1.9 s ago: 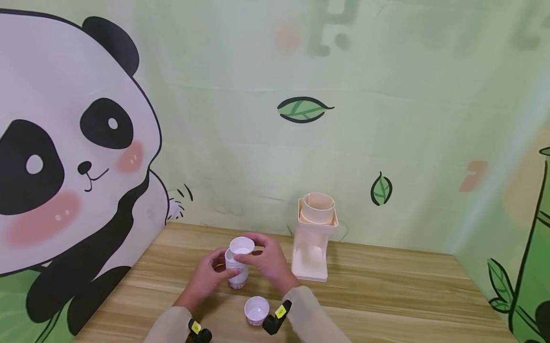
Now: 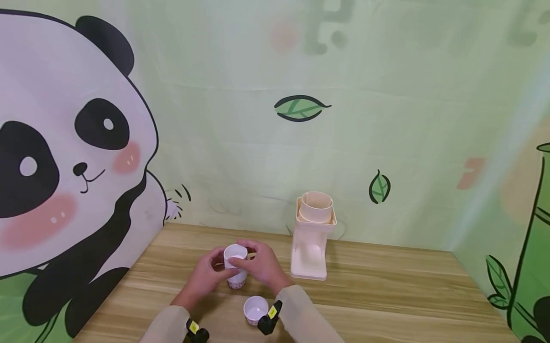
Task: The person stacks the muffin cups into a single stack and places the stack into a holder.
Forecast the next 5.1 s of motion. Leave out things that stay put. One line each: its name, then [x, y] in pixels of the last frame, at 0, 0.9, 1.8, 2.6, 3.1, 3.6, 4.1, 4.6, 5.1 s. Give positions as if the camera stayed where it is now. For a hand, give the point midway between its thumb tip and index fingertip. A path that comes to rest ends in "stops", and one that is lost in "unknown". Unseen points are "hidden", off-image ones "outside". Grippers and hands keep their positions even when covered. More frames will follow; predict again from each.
white muffin cup: [255, 310] [255, 310] [255, 310] [256, 310] [253, 307] [257, 279] [248, 250] [238, 247] [234, 251]
right hand: [233, 245] [247, 246] [253, 298] [251, 298] [248, 295] [253, 268] [244, 241] [236, 238] [232, 242]

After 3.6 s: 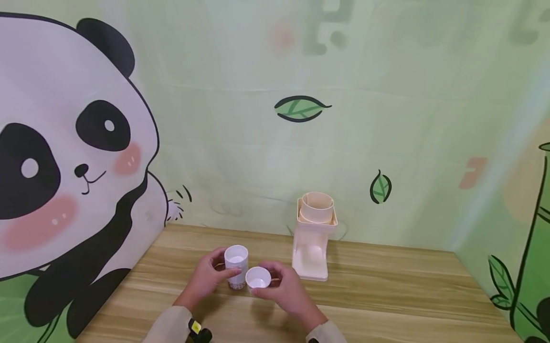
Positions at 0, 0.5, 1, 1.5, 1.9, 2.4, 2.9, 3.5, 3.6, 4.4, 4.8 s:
white muffin cup: [258, 280] [248, 250] [239, 248] [235, 252] [236, 254] stops
right hand: [254, 269] [245, 241] [236, 239] [233, 243] [233, 245] [233, 246] [233, 247] [234, 246] [234, 246] [239, 249] [240, 255]

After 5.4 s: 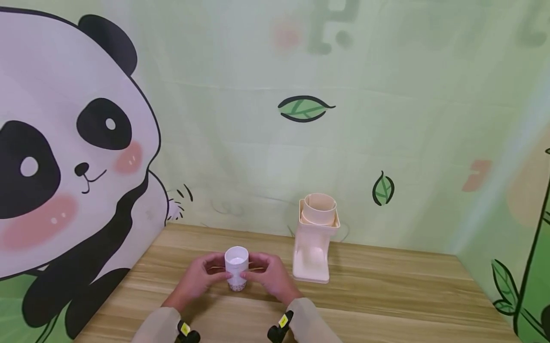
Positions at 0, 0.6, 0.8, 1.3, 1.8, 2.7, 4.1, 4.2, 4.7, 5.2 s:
stack of white patterned muffin cups: [236, 272] [242, 269] [245, 268] [261, 258] [281, 241] [311, 202] [323, 192] [323, 193] [323, 197] [323, 200]
white muffin cup: [236, 257] [242, 253] [245, 251] [261, 241] [281, 222] [313, 182] [325, 174] [325, 174] [325, 179] [324, 184]
left hand: [233, 258] [238, 255] [241, 252] [255, 244] [273, 226] [303, 186] [315, 174] [315, 175] [314, 180] [314, 185]
right hand: [241, 257] [244, 254] [248, 252] [263, 244] [283, 226] [313, 186] [325, 175] [325, 176] [325, 181] [323, 185]

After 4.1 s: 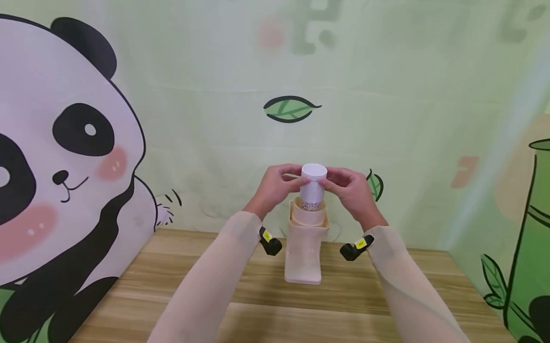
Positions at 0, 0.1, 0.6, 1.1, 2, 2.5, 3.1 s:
stack of white patterned muffin cups: [312, 192] [312, 193] [312, 197] [312, 200] [310, 204] stops
white muffin cup: [314, 173] [314, 174] [314, 179] [313, 184] [311, 192] stops
left hand: [304, 174] [303, 175] [303, 180] [303, 185] [302, 191] stops
right hand: [314, 175] [313, 176] [314, 181] [312, 185] [310, 192] stops

